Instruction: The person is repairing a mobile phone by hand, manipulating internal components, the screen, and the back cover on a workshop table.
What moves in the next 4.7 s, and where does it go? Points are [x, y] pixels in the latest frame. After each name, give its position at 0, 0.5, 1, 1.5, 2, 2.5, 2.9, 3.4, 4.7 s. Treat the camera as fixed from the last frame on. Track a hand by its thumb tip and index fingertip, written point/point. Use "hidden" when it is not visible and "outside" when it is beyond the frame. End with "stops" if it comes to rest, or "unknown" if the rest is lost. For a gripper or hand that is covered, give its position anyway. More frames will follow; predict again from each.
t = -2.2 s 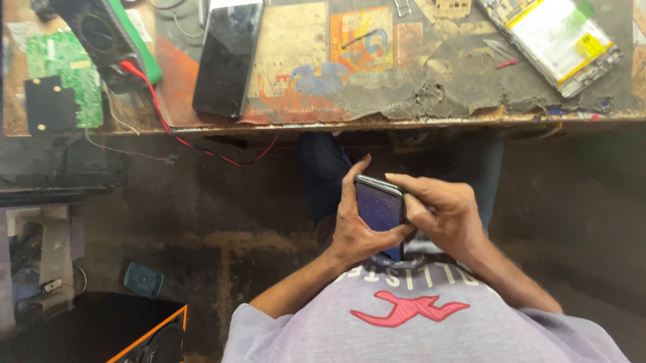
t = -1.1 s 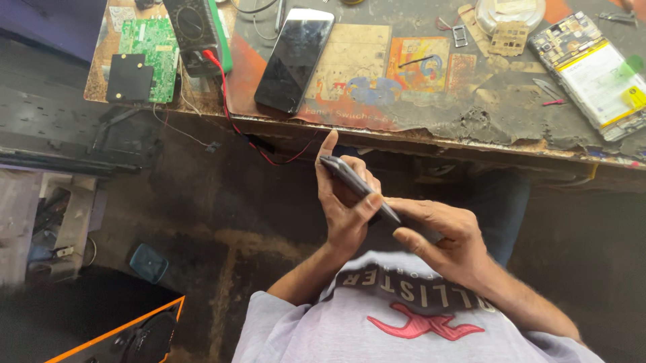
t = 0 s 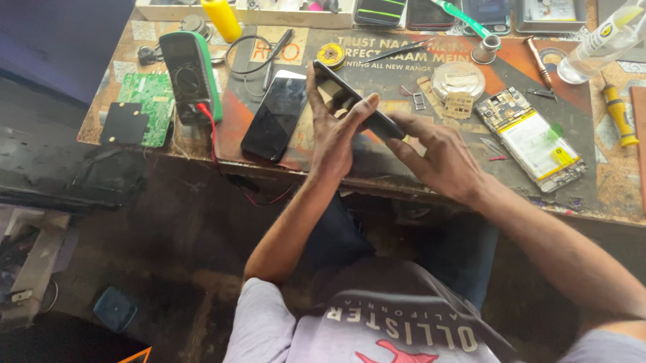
black smartphone: [357, 100] [365, 95] [370, 81] [375, 82] [391, 95] [396, 115] [393, 120] [393, 116] [401, 124]
left hand: [370, 99]/[313, 66] [381, 97]/[325, 56] [396, 87]/[340, 28] [403, 92]/[351, 28] [399, 75]/[379, 32] [412, 121]/[399, 49] [409, 125]/[397, 53] [412, 121]/[388, 54] [421, 126]/[398, 58]
right hand: [397, 142]/[395, 111] [406, 139]/[394, 115] [414, 136]/[406, 106] [410, 134]/[400, 112] [412, 121]/[398, 113] [425, 98]/[433, 118] [422, 96]/[408, 111] [427, 94]/[408, 90] [438, 81]/[434, 106]

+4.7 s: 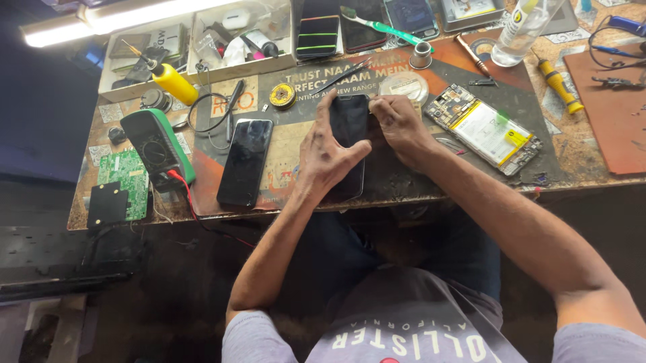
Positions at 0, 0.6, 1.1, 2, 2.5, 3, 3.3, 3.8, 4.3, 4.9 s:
black smartphone: [348, 146] [314, 123] [319, 117] [360, 131] [362, 131] [359, 131] [352, 122] [327, 90] stops
left hand: [364, 145]/[328, 89] [327, 111]/[277, 94] [336, 104]/[280, 75] [388, 161]/[383, 101] [389, 155]/[382, 100] [386, 152]/[379, 101] [382, 135]/[360, 89] [356, 70]/[307, 53] [357, 75]/[311, 60] [355, 72]/[308, 60]
right hand: [371, 100]/[375, 122] [358, 162]/[343, 139] [355, 158]/[339, 137] [406, 131]/[380, 113] [401, 137]/[390, 102] [396, 139]/[384, 104] [395, 123]/[385, 98] [342, 110]/[342, 111] [348, 103]/[342, 108] [347, 103]/[347, 109]

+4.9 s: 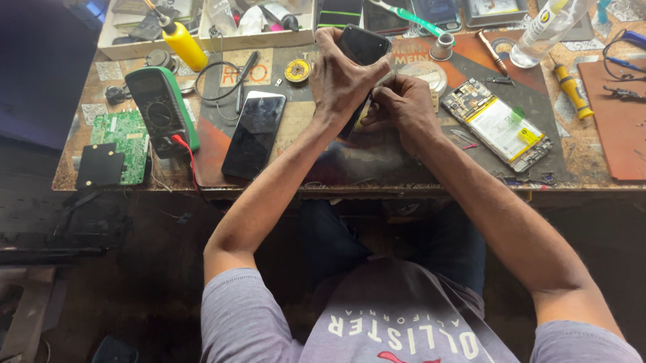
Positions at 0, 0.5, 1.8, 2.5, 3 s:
black smartphone: [358, 76] [360, 75] [352, 97] stops
dark blue phone back cover: hidden hidden [367, 117] [349, 136] [349, 136]
left hand: [387, 56]/[341, 38] [386, 54]/[335, 27] [383, 85]/[381, 55] stops
right hand: [375, 88]/[373, 94] [360, 110]/[363, 119] [399, 112]/[412, 84] [343, 132]/[343, 118] [343, 134]/[341, 111]

